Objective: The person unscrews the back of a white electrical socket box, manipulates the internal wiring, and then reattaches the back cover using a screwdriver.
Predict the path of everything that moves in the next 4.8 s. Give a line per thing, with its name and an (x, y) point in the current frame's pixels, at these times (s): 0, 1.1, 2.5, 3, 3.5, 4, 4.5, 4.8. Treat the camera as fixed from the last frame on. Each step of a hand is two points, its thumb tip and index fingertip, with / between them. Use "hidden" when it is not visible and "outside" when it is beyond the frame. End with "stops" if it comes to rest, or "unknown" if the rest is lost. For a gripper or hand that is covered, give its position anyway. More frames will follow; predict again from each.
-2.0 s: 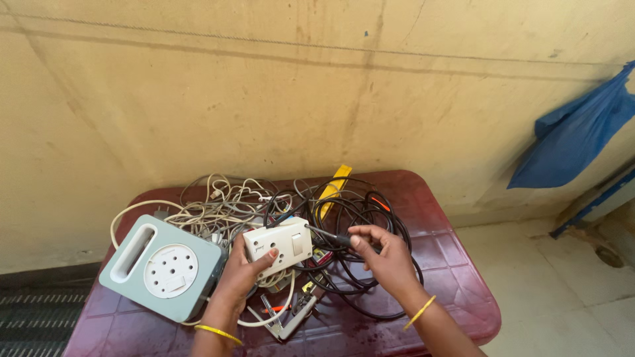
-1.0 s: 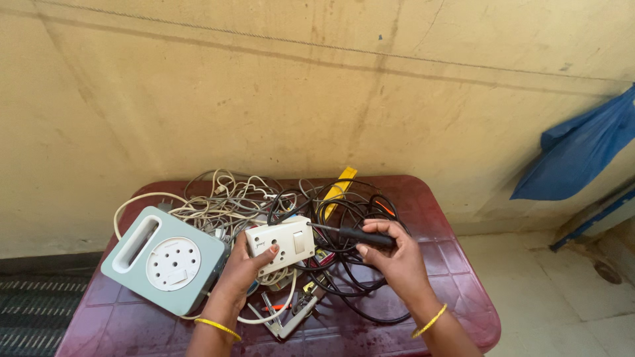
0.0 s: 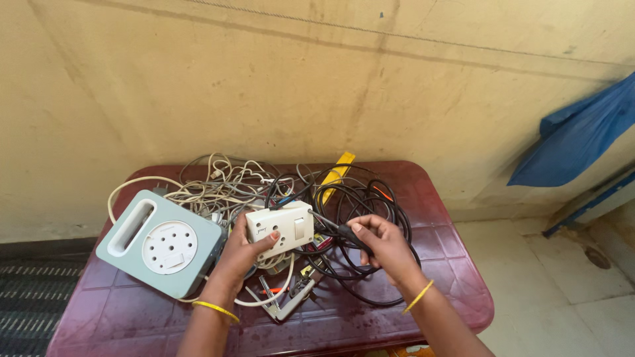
black-handled screwdriver: (343, 231) (342, 225) (348, 224) (339, 235) (364, 212) (345, 225) (350, 230) (352, 232)
left hand: (278, 235)/(265, 213) (278, 235)/(261, 211) (278, 235)/(263, 211) (282, 242)/(263, 212) (277, 237)/(262, 211) (277, 237)/(262, 212) (284, 247)/(272, 212) (283, 247)/(272, 214)
right hand: (355, 227)/(350, 228) (361, 223)/(352, 223) (357, 238)/(360, 223) (344, 244)/(350, 237) (370, 224)/(371, 214) (353, 238)/(350, 226) (356, 235)/(358, 229) (371, 230)/(364, 230)

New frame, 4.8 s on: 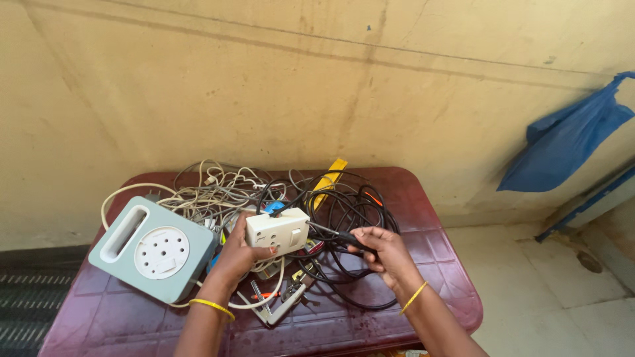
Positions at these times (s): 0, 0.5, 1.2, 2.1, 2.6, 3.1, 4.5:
black-handled screwdriver: (343, 237) (343, 222) (333, 231) (332, 238) (335, 233) (327, 235) (307, 253)
right hand: (362, 234)/(355, 234) (351, 232)/(349, 221) (341, 245)/(338, 229) (339, 248)/(336, 234) (353, 233)/(345, 230) (333, 248)/(329, 232) (321, 271)/(313, 247)

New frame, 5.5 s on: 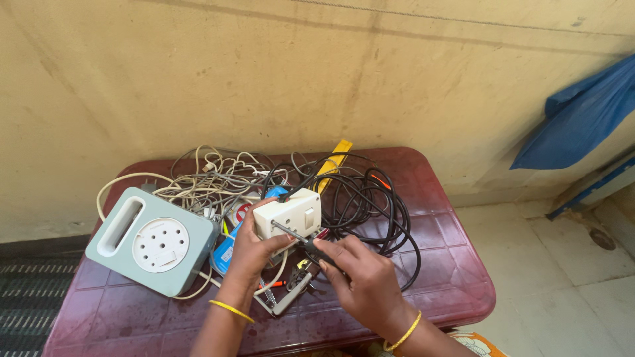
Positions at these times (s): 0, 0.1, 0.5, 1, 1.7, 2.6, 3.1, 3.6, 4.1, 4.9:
black-handled screwdriver: (311, 246) (315, 249) (316, 255) (312, 242) (314, 249) (312, 239) (313, 242) (312, 254) (316, 234) (308, 245)
right hand: (325, 264)/(318, 240) (325, 263)/(323, 237) (337, 253)/(317, 252) (334, 265)/(322, 248) (335, 242)/(317, 244) (329, 260)/(317, 238) (333, 262)/(318, 239) (319, 269)/(315, 248) (328, 249)/(325, 229) (317, 269)/(312, 250)

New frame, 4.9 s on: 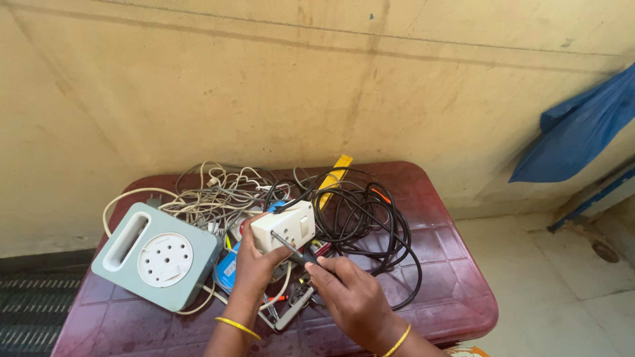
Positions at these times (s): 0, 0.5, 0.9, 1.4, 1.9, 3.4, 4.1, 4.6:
white electrical socket box: (284, 229) (285, 230) (283, 232) (284, 229) (251, 227) (257, 242) stops
black-handled screwdriver: (307, 259) (320, 256) (311, 253) (307, 265) (332, 230) (327, 240) stops
left hand: (290, 250)/(268, 216) (293, 254)/(272, 216) (288, 250)/(268, 220) (294, 249)/(271, 216) (234, 226)/(234, 217) (243, 238)/(240, 222) (249, 244)/(240, 216) (247, 245)/(239, 217)
right hand: (315, 283)/(311, 264) (339, 250)/(328, 250) (324, 272)/(320, 253) (311, 282)/(308, 260) (342, 246)/(336, 223) (336, 255)/(329, 236) (331, 258)/(331, 227) (329, 252)/(331, 231)

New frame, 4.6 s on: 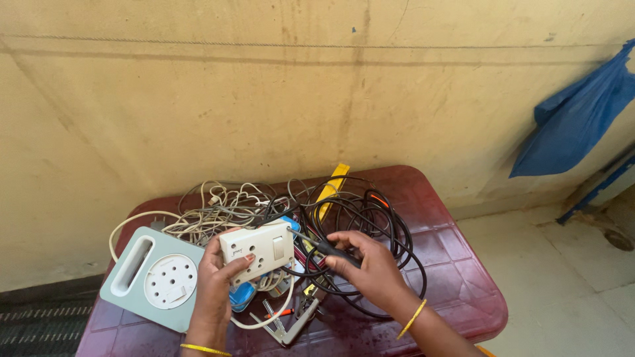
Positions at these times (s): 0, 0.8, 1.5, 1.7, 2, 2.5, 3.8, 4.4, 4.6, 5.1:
white electrical socket box: (258, 251) (254, 247) (256, 244) (255, 243) (254, 242) (263, 246) (285, 243) (289, 248) stops
black-handled screwdriver: (324, 248) (325, 264) (321, 262) (322, 260) (313, 275) (304, 283) (315, 275) (322, 259) (316, 262) (318, 263)
left hand: (249, 259)/(240, 232) (241, 251)/(234, 232) (252, 254)/(237, 227) (253, 255)/(235, 225) (250, 253)/(234, 224) (257, 253)/(245, 228) (293, 269)/(267, 227) (293, 266)/(271, 231) (294, 267)/(273, 231) (300, 266)/(272, 231)
right hand: (328, 261)/(329, 240) (334, 274)/(331, 256) (326, 274)/(323, 255) (335, 259)/(323, 256) (324, 275)/(306, 282) (315, 298)/(311, 272) (323, 285)/(317, 272) (331, 275)/(326, 253) (328, 279)/(321, 259) (330, 279)/(321, 260)

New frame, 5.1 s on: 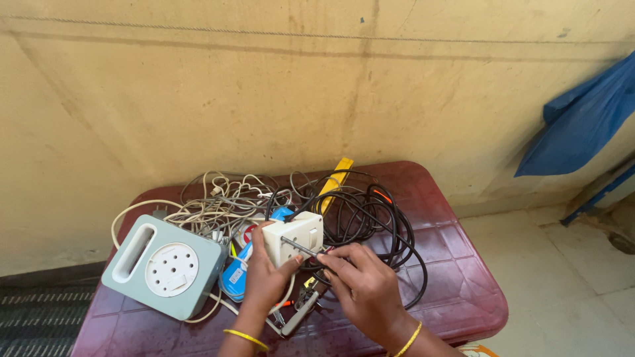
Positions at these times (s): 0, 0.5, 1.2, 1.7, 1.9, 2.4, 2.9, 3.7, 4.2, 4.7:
black-handled screwdriver: (319, 258) (313, 266) (350, 239) (346, 240) (344, 238) (346, 237) (346, 240) (310, 279) (302, 286) (306, 291)
left hand: (301, 260)/(273, 224) (297, 256)/(273, 219) (290, 257)/(271, 229) (292, 259)/(271, 228) (295, 261)/(273, 225) (292, 259)/(270, 228) (288, 259)/(268, 228) (271, 236)/(268, 226) (273, 238)/(269, 229) (277, 239)/(266, 230)
right hand: (331, 274)/(322, 255) (327, 271)/(308, 268) (357, 251)/(353, 231) (350, 252)/(347, 232) (349, 251)/(348, 232) (356, 254)/(353, 230) (361, 230)/(355, 243) (318, 291)/(315, 271) (314, 301)/(309, 280) (308, 297)/(309, 282)

